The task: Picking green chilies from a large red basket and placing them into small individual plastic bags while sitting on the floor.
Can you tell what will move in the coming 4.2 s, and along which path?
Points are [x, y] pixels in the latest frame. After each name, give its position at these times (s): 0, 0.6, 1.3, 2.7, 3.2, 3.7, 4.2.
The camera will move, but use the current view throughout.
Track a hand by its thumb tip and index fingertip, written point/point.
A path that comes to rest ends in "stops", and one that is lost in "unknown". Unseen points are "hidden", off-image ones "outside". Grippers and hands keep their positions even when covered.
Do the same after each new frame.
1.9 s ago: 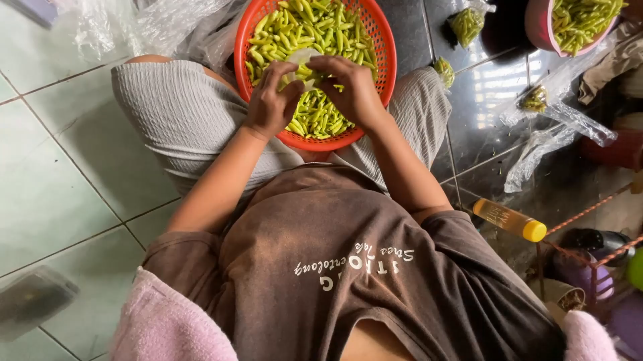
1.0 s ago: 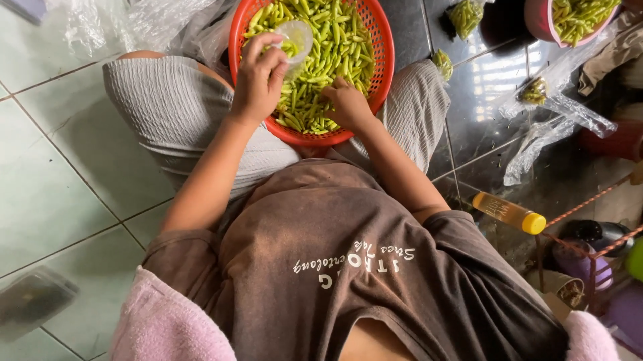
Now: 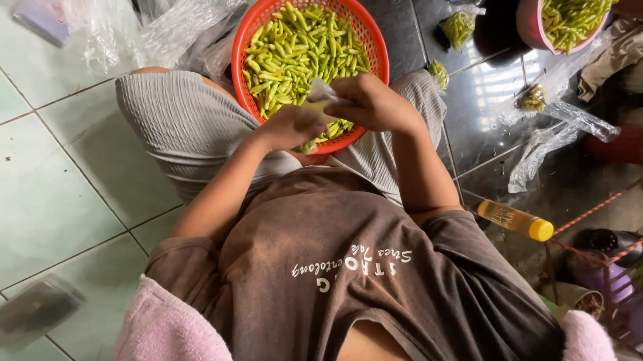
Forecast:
small plastic bag of chilies: [313, 118] [317, 106] [315, 114] [290, 83] [298, 80] [318, 98] [301, 100]
left hand: [325, 135]/[314, 129] [302, 125]/[298, 134] [289, 125]/[284, 122] [301, 112]/[290, 114] [299, 99]/[302, 99] [309, 109]/[309, 110] [290, 106]/[300, 97]
right hand: [329, 113]/[351, 116] [450, 48]/[459, 32] [343, 98]/[356, 94] [317, 106]/[326, 108] [308, 92]/[310, 84] [307, 101]/[314, 89] [297, 104]/[298, 95]

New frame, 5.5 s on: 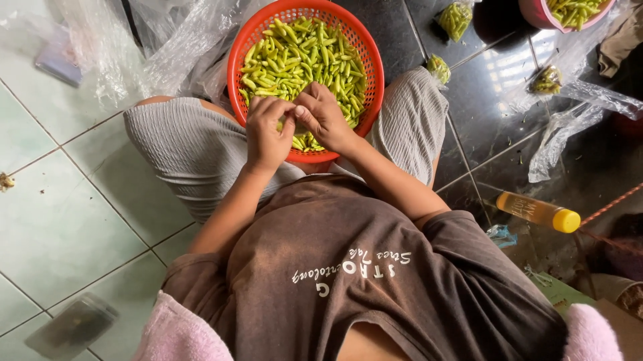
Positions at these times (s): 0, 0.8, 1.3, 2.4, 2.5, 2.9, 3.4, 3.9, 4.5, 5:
small plastic bag of chilies: [289, 118] [460, 32] [452, 41] stops
small clear plastic bag: hidden hidden [268, 57] [288, 66] [278, 69] [309, 76] [294, 91] [288, 99] stops
left hand: [295, 112]/[295, 113] [165, 91]/[166, 85] [289, 103]/[272, 109] [291, 108]/[291, 117] [296, 107]/[295, 118] [301, 124]/[300, 120] [301, 123]/[294, 124] [281, 108]/[279, 101] [307, 134]/[303, 135] [286, 116]/[290, 114]
right hand: [297, 108]/[291, 112] [452, 39]/[460, 31] [279, 134]/[284, 99] [296, 119]/[297, 106] [298, 117]/[303, 109] [303, 116]/[309, 107] [302, 119]/[305, 103] [295, 118]/[289, 114] [312, 125]/[314, 118] [306, 58]/[296, 49]

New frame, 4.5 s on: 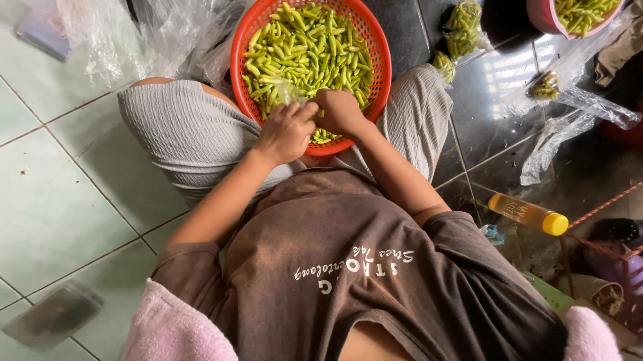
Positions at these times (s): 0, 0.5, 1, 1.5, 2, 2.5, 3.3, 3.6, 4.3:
small clear plastic bag: [289, 96] [292, 94] [296, 85] [297, 87] [296, 87] [296, 88] [296, 88] [298, 86] [290, 84]
green chili: hidden hidden hidden [320, 72] [295, 91] [295, 92] [294, 92] [295, 89] hidden
green chili: hidden hidden hidden hidden hidden hidden [350, 63] [357, 61] [298, 88]
left hand: [311, 128]/[306, 128] [289, 108]/[293, 106] [290, 103]/[292, 98] [296, 101]/[291, 90] [298, 101]/[297, 96] [295, 104]/[294, 102] [295, 106]/[294, 102] [293, 104]/[295, 95] [297, 101]/[290, 83]
right hand: [315, 118]/[317, 111] [313, 49]/[303, 39] [310, 69]/[311, 64] [312, 84]/[312, 72] [345, 65]/[347, 46] [335, 80]/[358, 48] [346, 71]/[346, 52] [355, 65]/[356, 53] [312, 94]/[302, 82]

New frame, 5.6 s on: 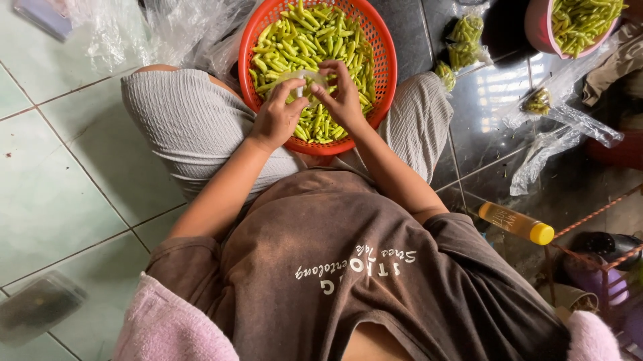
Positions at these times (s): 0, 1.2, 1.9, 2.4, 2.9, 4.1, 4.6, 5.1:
left hand: [304, 100]/[305, 101] [304, 104]/[304, 100] [307, 97]/[306, 96] [303, 97]/[303, 88] [305, 102]/[306, 94] [308, 95]/[305, 77] [304, 99]/[309, 94] [305, 90]/[302, 93]
right hand: [309, 82]/[319, 62] [332, 102]/[347, 75] [338, 107]/[339, 90] [342, 86]/[342, 71] [322, 92]/[317, 77] [332, 91]/[322, 76] [322, 82]/[318, 78] [329, 60]/[345, 31]

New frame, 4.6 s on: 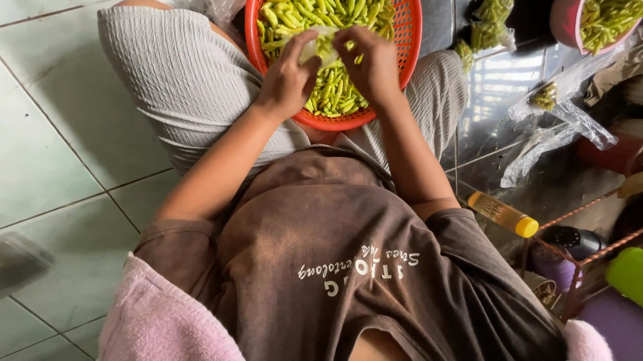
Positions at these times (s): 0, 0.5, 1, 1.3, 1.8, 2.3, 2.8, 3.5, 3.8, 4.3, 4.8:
small clear plastic bag: [321, 46] [323, 34] [326, 35] [321, 43] [323, 53] [328, 52] [332, 55] [336, 33] [340, 36] [341, 36] [335, 42]
left hand: [314, 63]/[321, 59] [318, 53]/[314, 56] [320, 58]/[321, 55] [317, 68]/[319, 52] [319, 66]/[316, 54] [327, 68]/[325, 58] [332, 77]/[334, 64] [331, 53]/[332, 52] [337, 51]/[338, 47] [347, 58]/[351, 29] [341, 58]/[349, 51]
right hand: [340, 47]/[337, 42] [342, 21]/outside [367, 22]/[369, 11] [358, 48]/[365, 26] [341, 51]/[358, 30] [341, 46]/[355, 28] [348, 58]/[358, 28] [365, 46]/[365, 33] [370, 38]/[375, 25] [355, 64]/[349, 49] [357, 51]/[351, 28]

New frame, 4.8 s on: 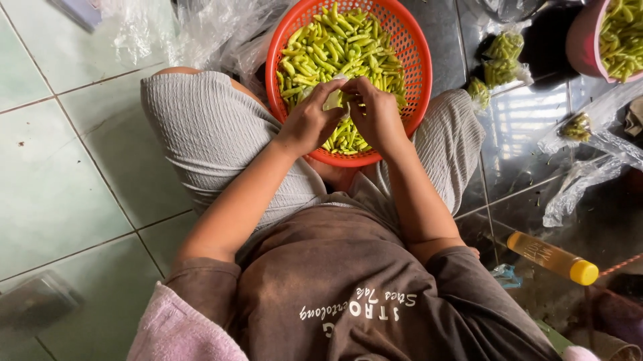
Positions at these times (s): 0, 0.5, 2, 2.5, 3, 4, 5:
small clear plastic bag: [334, 96] [332, 89] [327, 76] [341, 83] [346, 83] [357, 90] [353, 79]
left hand: [340, 110]/[347, 103] [339, 108]/[337, 107] [331, 96]/[324, 97] [347, 104]/[344, 103] [349, 105]/[349, 105] [357, 112]/[358, 109] [373, 98]/[371, 87]
right hand: [353, 103]/[345, 85] [347, 98]/[346, 91] [364, 82]/[368, 72] [354, 97]/[357, 82] [366, 100]/[366, 74] [372, 89]/[371, 78] [339, 110]/[337, 106]

